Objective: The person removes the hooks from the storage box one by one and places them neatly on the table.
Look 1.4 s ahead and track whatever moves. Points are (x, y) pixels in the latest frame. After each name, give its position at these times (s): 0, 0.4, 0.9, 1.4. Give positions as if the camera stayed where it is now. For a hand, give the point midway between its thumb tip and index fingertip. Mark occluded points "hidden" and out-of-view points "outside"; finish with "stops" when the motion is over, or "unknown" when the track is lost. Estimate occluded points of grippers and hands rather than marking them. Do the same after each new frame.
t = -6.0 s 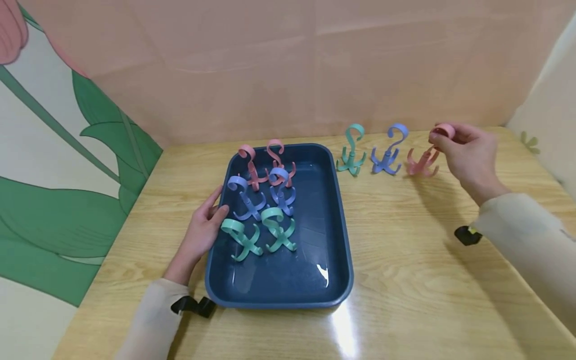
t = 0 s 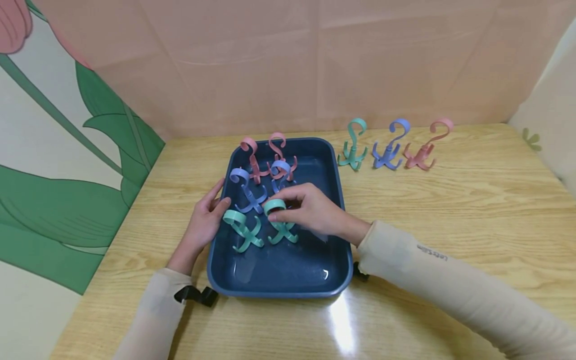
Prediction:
green plastic hook: (281, 222) (283, 221) (288, 217) (293, 209)
right hand: (279, 215) (281, 214) (287, 210) (293, 201)

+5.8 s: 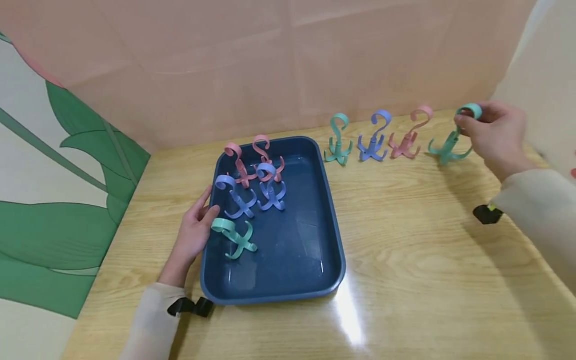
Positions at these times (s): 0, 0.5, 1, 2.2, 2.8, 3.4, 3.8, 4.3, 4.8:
right hand: (468, 113) (464, 110) (460, 114) (438, 97) (372, 132) (311, 158) (284, 166) (271, 175) (270, 179)

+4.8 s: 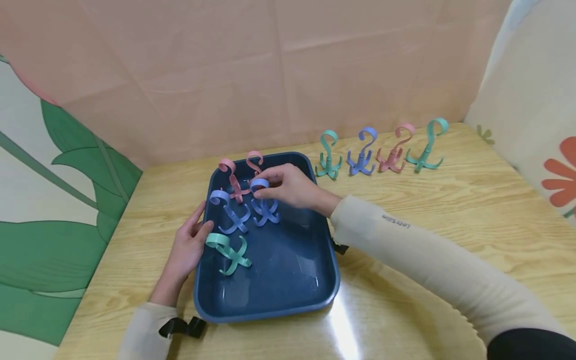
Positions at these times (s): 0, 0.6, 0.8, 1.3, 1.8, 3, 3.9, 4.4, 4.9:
blue plastic hook: (264, 203) (267, 207) (267, 207) (268, 209) (277, 205) (344, 186) (432, 180) (465, 173) (480, 157)
right hand: (264, 191) (267, 196) (269, 197) (271, 199) (282, 192) (357, 165) (443, 159) (477, 153) (489, 133)

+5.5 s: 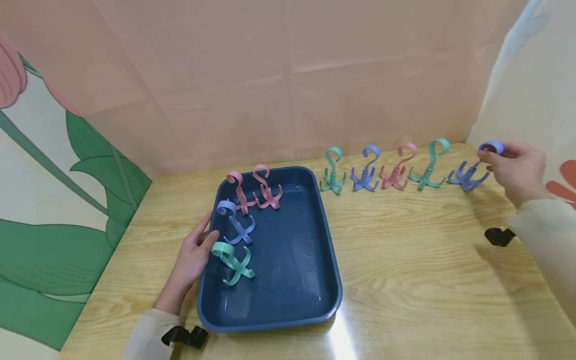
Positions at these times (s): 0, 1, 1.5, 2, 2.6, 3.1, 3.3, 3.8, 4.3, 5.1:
right hand: (490, 148) (492, 139) (483, 131) (448, 149) (390, 196) (342, 218) (319, 228) (271, 240) (238, 237) (225, 247)

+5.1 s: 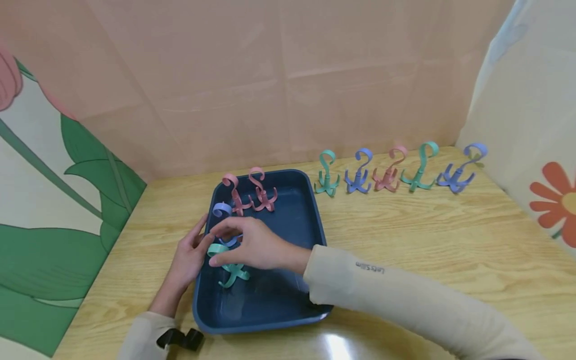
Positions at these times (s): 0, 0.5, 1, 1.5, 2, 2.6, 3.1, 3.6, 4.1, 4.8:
green plastic hook: (229, 265) (230, 264) (230, 259) (241, 238) (279, 213) (328, 191) (339, 194) (337, 200) stops
right hand: (221, 248) (222, 253) (222, 249) (237, 227) (280, 200) (336, 174) (346, 178) (343, 184) stops

